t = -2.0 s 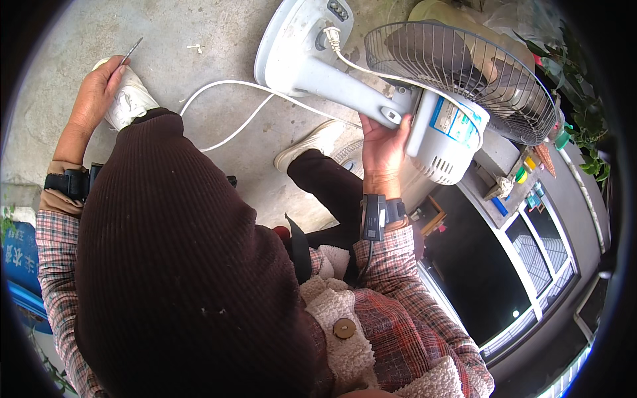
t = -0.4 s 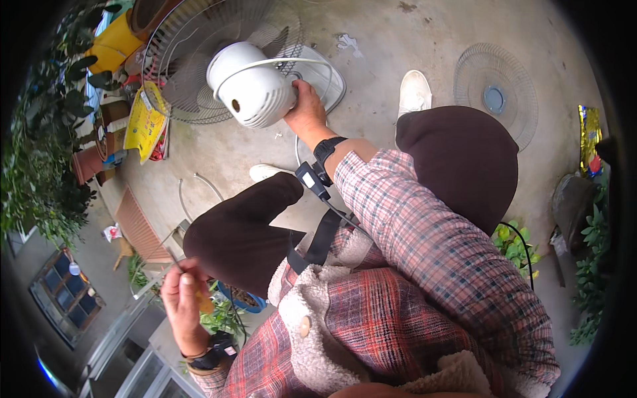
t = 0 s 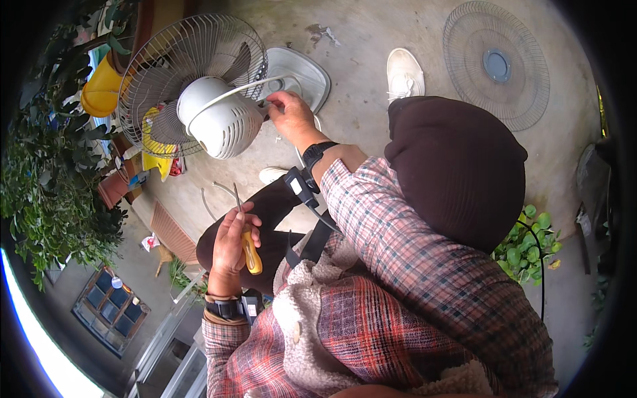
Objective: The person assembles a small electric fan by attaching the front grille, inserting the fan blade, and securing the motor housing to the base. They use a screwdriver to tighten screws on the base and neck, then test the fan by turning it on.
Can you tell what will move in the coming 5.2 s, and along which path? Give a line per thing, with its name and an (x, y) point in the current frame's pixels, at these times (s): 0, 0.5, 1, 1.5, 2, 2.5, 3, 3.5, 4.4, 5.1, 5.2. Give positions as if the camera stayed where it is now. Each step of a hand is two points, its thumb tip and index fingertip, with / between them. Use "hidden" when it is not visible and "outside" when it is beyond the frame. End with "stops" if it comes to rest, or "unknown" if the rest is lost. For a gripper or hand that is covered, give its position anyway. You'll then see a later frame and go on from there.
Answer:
white electric table fan: (221, 101) (219, 102) (219, 102) (221, 101) (245, 77) (252, 49) (263, 16) (272, 13) (297, 8) (290, 15) (287, 16)
yellow-handled screwdriver: (246, 234) (255, 214) (262, 210) (265, 198) (252, 185) (261, 180) (266, 189) (268, 189) (282, 87) (283, 83) (277, 85)
left hand: (240, 213)/(252, 206) (250, 194)/(260, 190) (257, 192)/(268, 189) (262, 187)/(270, 182) (236, 178)/(245, 165) (259, 188)/(260, 169) (266, 197)/(267, 179) (268, 198)/(269, 179) (292, 113)/(288, 97) (293, 112)/(288, 93) (286, 114)/(281, 94)
right hand: (271, 108)/(270, 101) (263, 106)/(262, 103) (262, 100)/(262, 101) (265, 101)/(267, 100) (275, 114)/(273, 95) (276, 69)/(274, 47) (278, 34)/(289, 17) (286, 33)/(295, 13) (301, 27)/(310, 17) (295, 35)/(301, 21) (292, 38)/(299, 21)

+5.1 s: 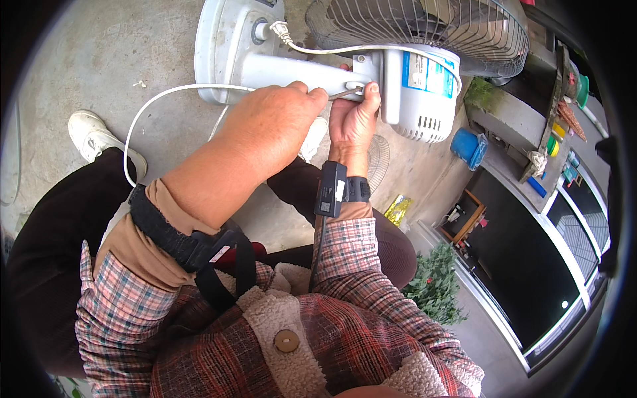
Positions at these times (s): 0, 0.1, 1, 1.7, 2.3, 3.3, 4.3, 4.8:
white electric table fan: (388, 70) (388, 68) (373, 51) (376, 54) (382, 57) (392, 67) stops
yellow-handled screwdriver: (334, 96) (336, 94) (291, 92) (287, 101) (306, 92) (269, 63) (278, 83) (217, 56)
left hand: (299, 119)/(314, 98) (294, 114)/(315, 95) (273, 108)/(261, 91) (277, 112)/(261, 97) (267, 90)/(278, 74) (263, 71)/(236, 72) (270, 93)/(246, 83) (214, 65)/(192, 54)
right hand: (374, 82)/(370, 66) (372, 81)/(370, 65) (348, 69)/(360, 55) (353, 71)/(366, 56) (359, 75)/(368, 58) (372, 81)/(379, 65) stops

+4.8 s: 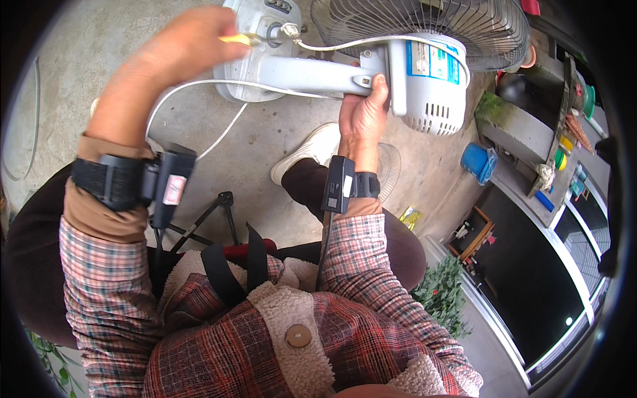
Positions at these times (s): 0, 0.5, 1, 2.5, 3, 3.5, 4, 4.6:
white electric table fan: (396, 60) (397, 61) (383, 48) (376, 41) (335, 10) (266, 1) (240, 1) (239, 4)
yellow-handled screwdriver: (249, 40) (149, 79) (158, 89) (267, 65) (248, 52) (168, 75) hidden hidden
left hand: (246, 45)/(227, 37) (150, 83)/(138, 89) (160, 97)/(151, 99) (252, 81)/(244, 67) (233, 69)/(225, 54) (172, 86)/(169, 68) (147, 105)/(144, 107) (151, 103)/(148, 86)
right hand: (379, 74)/(386, 61) (378, 74)/(385, 61) (361, 70)/(375, 61) (347, 62)/(366, 54) (287, 54)/(310, 43) (245, 53)/(264, 41) (231, 62)/(256, 47) (235, 63)/(264, 47)

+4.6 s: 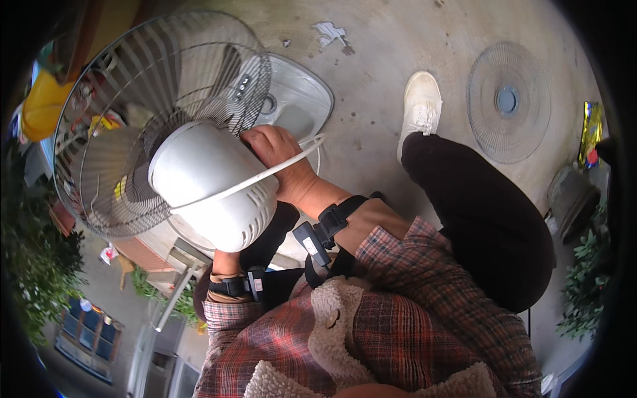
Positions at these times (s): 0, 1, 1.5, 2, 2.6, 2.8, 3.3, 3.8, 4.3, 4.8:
white electric table fan: (204, 159) (115, 184) (72, 341) hidden hidden outside hidden hidden hidden hidden
yellow-handled screwdriver: hidden (131, 297) (136, 328) (128, 298) (136, 308) (140, 319) (150, 329) (158, 327) (126, 301) (118, 283)
left hand: (250, 201)/(243, 192) (136, 303)/(138, 290) (136, 340)/(133, 321) (129, 306)/(128, 282) (135, 316)/(135, 291) (141, 326)/(142, 304) (166, 338)/(154, 317) (178, 335)/(162, 316) (129, 304)/(127, 286) (118, 284)/(122, 267)
right hand: (249, 167)/(249, 143) (166, 219)/(133, 162) (128, 357)/(67, 296) (102, 378)/(25, 252) unknown

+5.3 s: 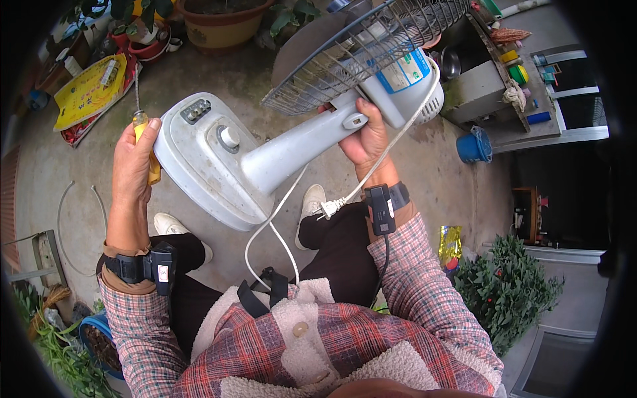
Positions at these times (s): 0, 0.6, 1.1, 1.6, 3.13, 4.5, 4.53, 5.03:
white electric table fan: (353, 92) (352, 89) (345, 85) (337, 78) (332, 84) (331, 91) (330, 90) (321, 112)
yellow-handled screwdriver: (140, 121) (138, 121) (138, 124) (138, 125) (136, 129) (213, 181) (220, 179) (255, 178)
left hand: (154, 119)/(159, 123) (154, 118)/(158, 121) (152, 120)/(156, 124) (150, 124)/(155, 126) (149, 125)/(154, 128) (211, 197)/(210, 160) (216, 195)/(214, 159) (252, 190)/(246, 174)
right hand: (359, 100)/(345, 82) (359, 98)/(343, 83) (352, 99)/(339, 81) (347, 100)/(335, 82) (346, 101)/(334, 81) (336, 102)/(337, 88) (337, 103)/(338, 88) (317, 133)/(331, 117)

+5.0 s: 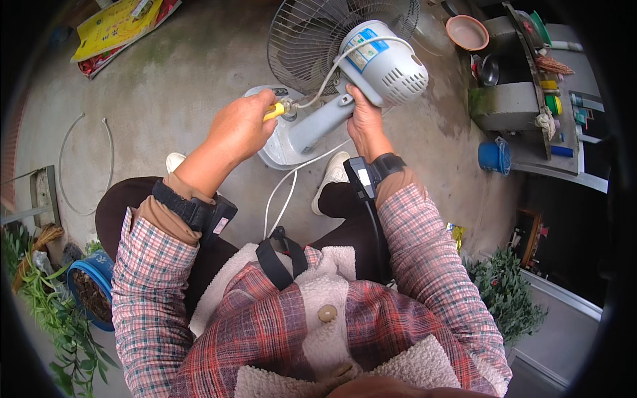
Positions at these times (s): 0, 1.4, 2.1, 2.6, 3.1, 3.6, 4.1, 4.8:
white electric table fan: (350, 72) (316, 105) (290, 120) (304, 115) (308, 108) (303, 110) stops
yellow-handled screwdriver: (279, 108) (235, 123) (211, 109) (246, 125) (273, 146) (265, 144) (268, 143) (270, 140)
left hand: (273, 120)/(270, 104) (221, 128)/(227, 114) (205, 110)/(199, 101) (237, 131)/(236, 117) (270, 154)/(268, 147) (263, 153)/(261, 145) (265, 151)/(264, 142) (266, 148)/(265, 138)
right hand: (345, 85)/(360, 75) (319, 146)/(323, 139) (346, 169)/(347, 163) (266, 230)/(265, 222) (337, 101)/(355, 79) (326, 103)/(344, 85) stops

